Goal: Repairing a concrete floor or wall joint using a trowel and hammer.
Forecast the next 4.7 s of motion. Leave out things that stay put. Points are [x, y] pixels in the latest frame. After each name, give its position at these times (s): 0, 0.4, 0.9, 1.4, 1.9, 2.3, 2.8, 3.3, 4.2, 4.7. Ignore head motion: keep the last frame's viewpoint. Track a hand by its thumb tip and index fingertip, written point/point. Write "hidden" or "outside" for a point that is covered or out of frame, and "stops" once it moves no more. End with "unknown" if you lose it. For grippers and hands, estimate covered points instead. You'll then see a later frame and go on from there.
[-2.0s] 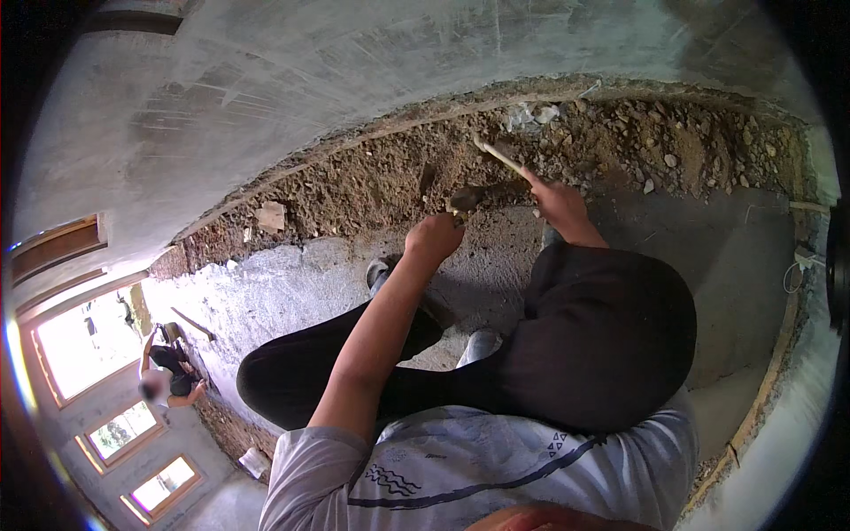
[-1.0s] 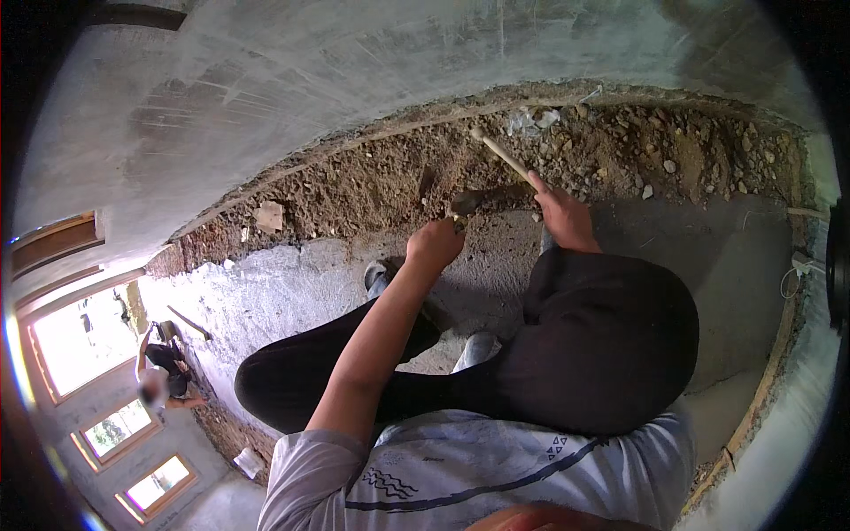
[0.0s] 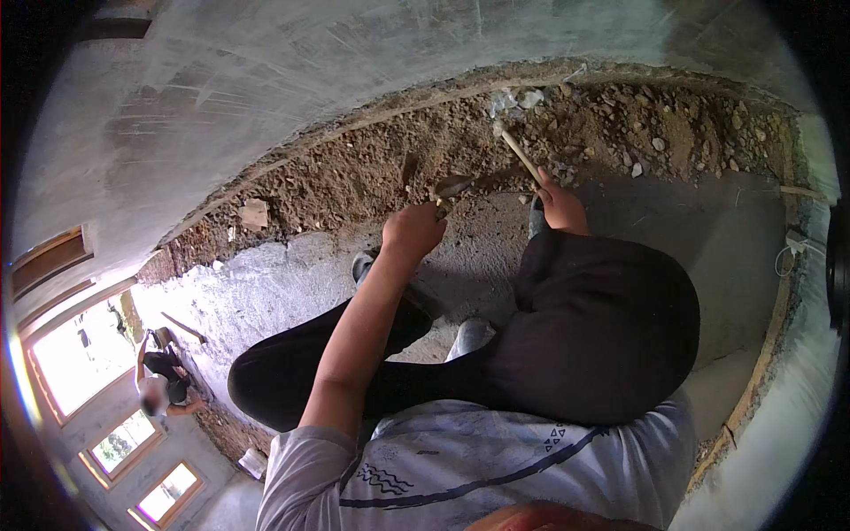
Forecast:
pointed metal trowel: [445, 192] [494, 203] [474, 209] [443, 176] [464, 194] [458, 190] [463, 193] [454, 197] [418, 186] [408, 179]
wooden-handled hammer: [522, 155] [520, 158] [522, 159] [524, 157] [529, 173] [521, 176] [528, 188] [513, 175] [605, 181] [562, 180]
left hand: [444, 222]/[432, 214] [492, 233]/[478, 222] [464, 228]/[459, 213] [442, 201]/[427, 192] [458, 220]/[447, 209] [455, 215]/[444, 204] [460, 217]/[450, 208] [451, 223]/[437, 215] [411, 209]/[399, 200] [403, 202]/[389, 196]
right hand: [541, 194]/[542, 171] [538, 192]/[542, 169] [543, 194]/[543, 170] [547, 197]/[549, 173] [554, 222]/[557, 190] [548, 225]/[545, 196] [545, 220]/[549, 192] [536, 226]/[534, 197] [609, 224]/[619, 202] [562, 227]/[579, 203]

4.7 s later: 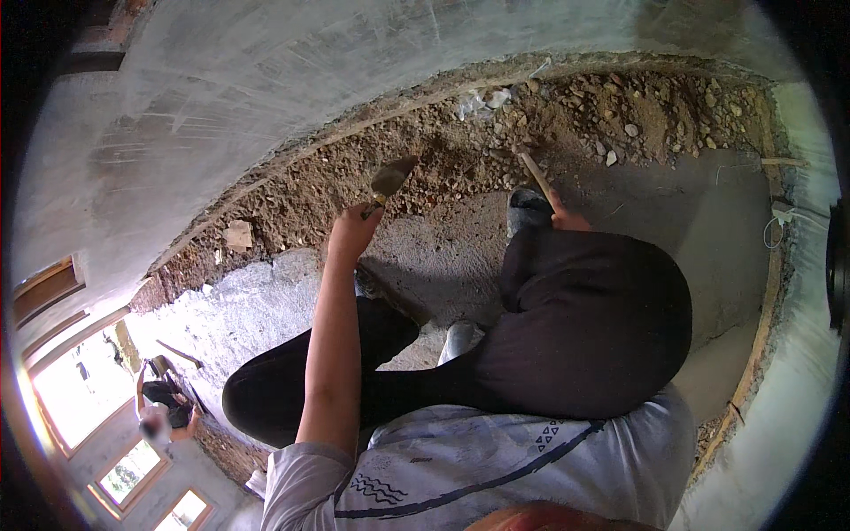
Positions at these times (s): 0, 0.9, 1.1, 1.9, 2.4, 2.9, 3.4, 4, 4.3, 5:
pointed metal trowel: [384, 187] [455, 193] [447, 194] [450, 192] [450, 192] [466, 192] [461, 196] [461, 199] [473, 197] [461, 201]
wooden-handled hammer: [538, 175] [556, 175] [557, 165] [552, 169] [544, 180] [547, 178] [537, 180] [559, 159] [561, 185] [665, 144]
left hand: [380, 210]/[367, 206] [451, 222]/[437, 213] [440, 221]/[426, 213] [443, 220]/[429, 211] [445, 220]/[431, 211] [461, 223]/[448, 212] [456, 225]/[442, 217] [460, 231]/[445, 222] [467, 225]/[452, 216] [456, 228]/[441, 219]
right hand: [542, 221]/[557, 196] [563, 209]/[573, 185] [564, 210]/[572, 184] [554, 221]/[566, 192] [556, 218]/[564, 204] [554, 220]/[562, 207] [545, 236]/[548, 205] [560, 221]/[576, 194] [570, 226]/[578, 204] [620, 189]/[626, 180]

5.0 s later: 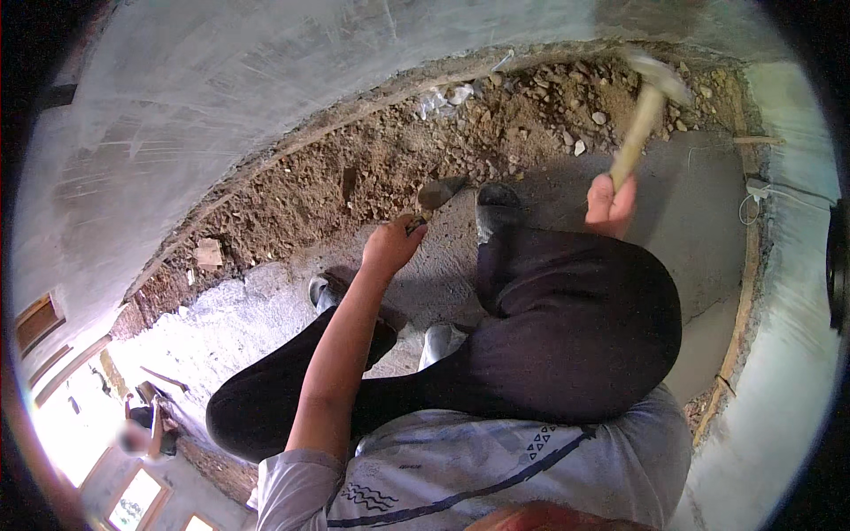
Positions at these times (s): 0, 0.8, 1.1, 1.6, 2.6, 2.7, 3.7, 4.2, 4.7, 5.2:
pointed metal trowel: [429, 202] [469, 188] [432, 199] [446, 198] [372, 193] [359, 198] [264, 227] [276, 200] [366, 183] [275, 193]
wooden-handled hammer: [637, 133] [560, 185] [587, 139] [548, 195] [527, 175] [510, 172] [507, 178] [512, 179] stops
left hand: [425, 230]/[409, 221] [466, 217]/[452, 206] [428, 226]/[414, 221] [439, 227]/[424, 216] [390, 235]/[370, 222] [394, 237]/[371, 219] [277, 243]/[276, 247] [298, 207]/[291, 215] [399, 221]/[381, 206] [295, 209]/[290, 214]
right hand: [591, 181]/[597, 171] [582, 219]/[587, 223] [571, 184]/[580, 184] [558, 222]/[563, 217] [519, 212]/[529, 193] [516, 211]/[527, 193] [519, 210]/[526, 195] [520, 219]/[530, 198] stops

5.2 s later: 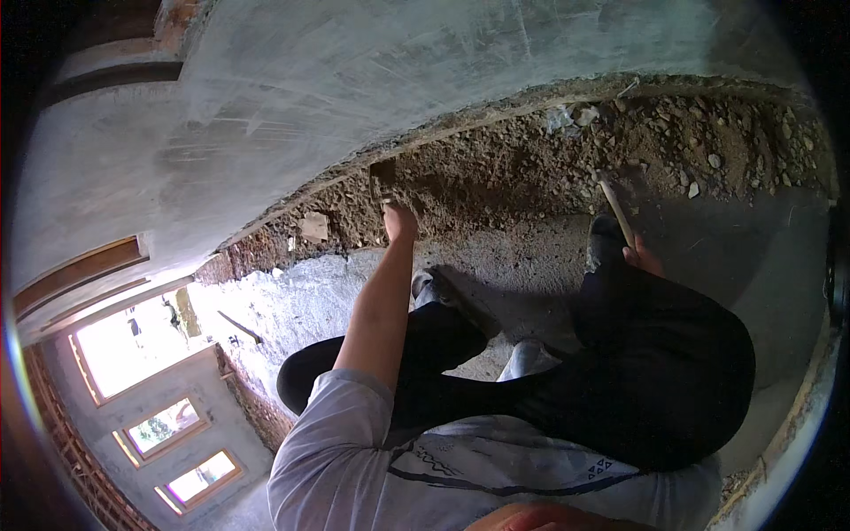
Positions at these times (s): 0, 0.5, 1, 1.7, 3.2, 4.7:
pointed metal trowel: [384, 185] [500, 178] [405, 189] [372, 204] [462, 220] [417, 203]
wooden-handled hammer: [618, 211] [611, 209] [609, 206] [600, 209] [595, 180] [603, 190]
left hand: [404, 202]/[397, 206] [511, 223]/[498, 207] [432, 223]/[419, 212] [390, 212]/[377, 211] [476, 237]/[465, 225] [417, 228]/[416, 232]
right hand: [623, 247]/[634, 232] [617, 251]/[635, 230] [618, 246]/[629, 222] [604, 236]/[615, 210] [623, 212]/[621, 189] [624, 227]/[627, 202]

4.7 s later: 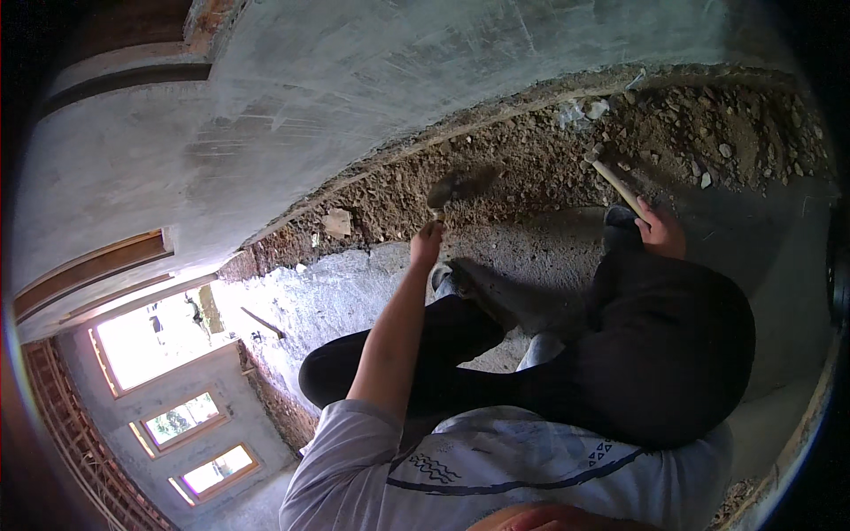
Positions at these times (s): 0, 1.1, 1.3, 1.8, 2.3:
pointed metal trowel: [438, 199] [454, 194] [457, 182] [457, 175] [437, 198]
wooden-handled hammer: [618, 185] [613, 185] [612, 184] [608, 186] [545, 195]
left hand: [439, 223]/[438, 227] [471, 220]/[464, 219] [467, 215]/[465, 211] [469, 218]/[466, 207] [454, 225]/[446, 222]
right hand: [638, 220]/[641, 196] [634, 222]/[635, 198] [635, 222]/[636, 197] [631, 222]/[632, 199] [587, 210]/[579, 199]

